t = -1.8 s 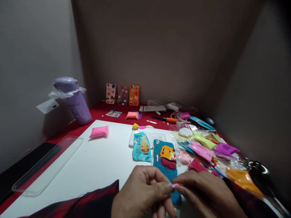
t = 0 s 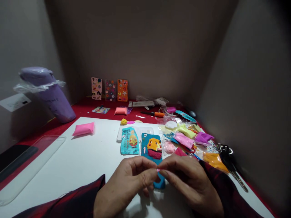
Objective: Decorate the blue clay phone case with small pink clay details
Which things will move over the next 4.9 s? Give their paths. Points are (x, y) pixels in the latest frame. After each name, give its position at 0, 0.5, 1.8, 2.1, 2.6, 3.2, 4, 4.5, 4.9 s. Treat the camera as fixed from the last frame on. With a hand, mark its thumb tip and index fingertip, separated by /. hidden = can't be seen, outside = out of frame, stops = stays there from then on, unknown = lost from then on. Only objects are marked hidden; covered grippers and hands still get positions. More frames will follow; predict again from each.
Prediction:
left hand: (160, 170)/(159, 175) (156, 163)/(156, 184) (157, 175)/(154, 181) (157, 165)/(156, 177) (158, 169)/(157, 178) (157, 162)/(155, 181) (158, 165)/(154, 180) (155, 162)/(156, 180) (157, 162)/(154, 179)
right hand: (164, 174)/(159, 174) (164, 173)/(158, 173) (163, 168)/(165, 177) (166, 154)/(170, 163) (163, 158)/(164, 165) (155, 170)/(153, 169) (157, 166)/(158, 175) (158, 166)/(155, 163) (158, 163)/(160, 176)

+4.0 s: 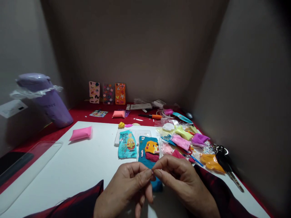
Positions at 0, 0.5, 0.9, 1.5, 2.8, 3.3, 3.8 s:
small pink clay strip: (152, 175) (154, 169) (152, 172) stops
right hand: (154, 169)/(155, 178) (155, 169)/(152, 167) (155, 167)/(157, 179) (155, 165)/(156, 176) (155, 172)/(154, 168) (157, 168)/(158, 176) (156, 170)/(156, 176)

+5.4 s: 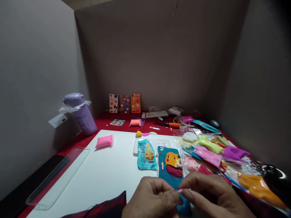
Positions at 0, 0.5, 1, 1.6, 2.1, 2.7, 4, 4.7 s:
small pink clay strip: (180, 191) (178, 176) (165, 163) (165, 164) (165, 165) (165, 164) hidden (169, 177)
left hand: (183, 191)/(174, 198) (167, 169)/(167, 179) (160, 165)/(164, 171) (158, 166)/(163, 171) (159, 167)/(163, 173) (158, 167)/(164, 173) (180, 195)/(177, 199) (173, 179)/(172, 187)

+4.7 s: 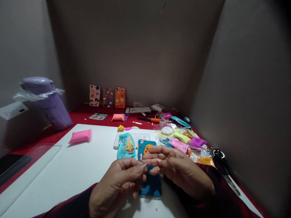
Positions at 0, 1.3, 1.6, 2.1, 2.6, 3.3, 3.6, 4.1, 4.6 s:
small pink clay strip: (145, 165) (148, 169) (147, 169) (150, 169) (149, 172) (149, 168) (149, 167) (148, 169) (148, 171)
left hand: (148, 166)/(146, 174) (150, 169)/(148, 176) (149, 169)/(149, 175) (149, 169)/(149, 176) (151, 168)/(150, 177) (147, 165)/(146, 170) (149, 167)/(147, 173) (148, 169)/(148, 173) (150, 171)/(150, 178)
right hand: (160, 162)/(151, 151) (152, 163)/(155, 171) (153, 164)/(157, 174) (152, 167)/(151, 172) (151, 172)/(153, 175) (151, 169)/(156, 172) (150, 167)/(149, 168) (151, 170)/(151, 172) (154, 173)/(152, 174)

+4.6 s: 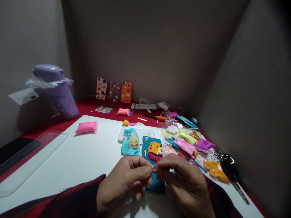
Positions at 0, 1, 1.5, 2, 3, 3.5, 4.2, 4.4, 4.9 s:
small pink clay strip: (153, 167) (154, 168) (155, 169) (155, 171) (134, 166) (132, 167) (133, 164) stops
left hand: (155, 167)/(155, 175) (157, 170)/(154, 176) (157, 169)/(154, 177) (155, 170)/(154, 177) (154, 165)/(150, 176) (153, 168)/(150, 175) (154, 164)/(152, 173) (152, 158)/(151, 175) (153, 159)/(151, 177)
right hand: (159, 171)/(158, 171) (159, 170)/(155, 174) (160, 171)/(155, 175) (159, 171)/(154, 175) (157, 174)/(152, 175) (156, 177)/(151, 176) (162, 161)/(164, 163) (165, 157)/(163, 160) (158, 161)/(158, 170)

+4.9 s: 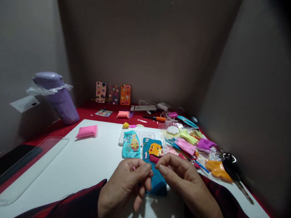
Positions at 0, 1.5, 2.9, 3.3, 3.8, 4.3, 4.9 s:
left hand: (153, 162)/(152, 180) (152, 165)/(154, 169) (155, 160)/(152, 177) (155, 164)/(152, 175) (153, 161)/(150, 179) (155, 163)/(150, 178) (155, 166)/(152, 175)
right hand: (158, 163)/(159, 172) (157, 171)/(155, 178) (163, 163)/(171, 183) (158, 163)/(159, 172) (161, 159)/(163, 173) (160, 162)/(161, 171) (183, 137)/(187, 145)

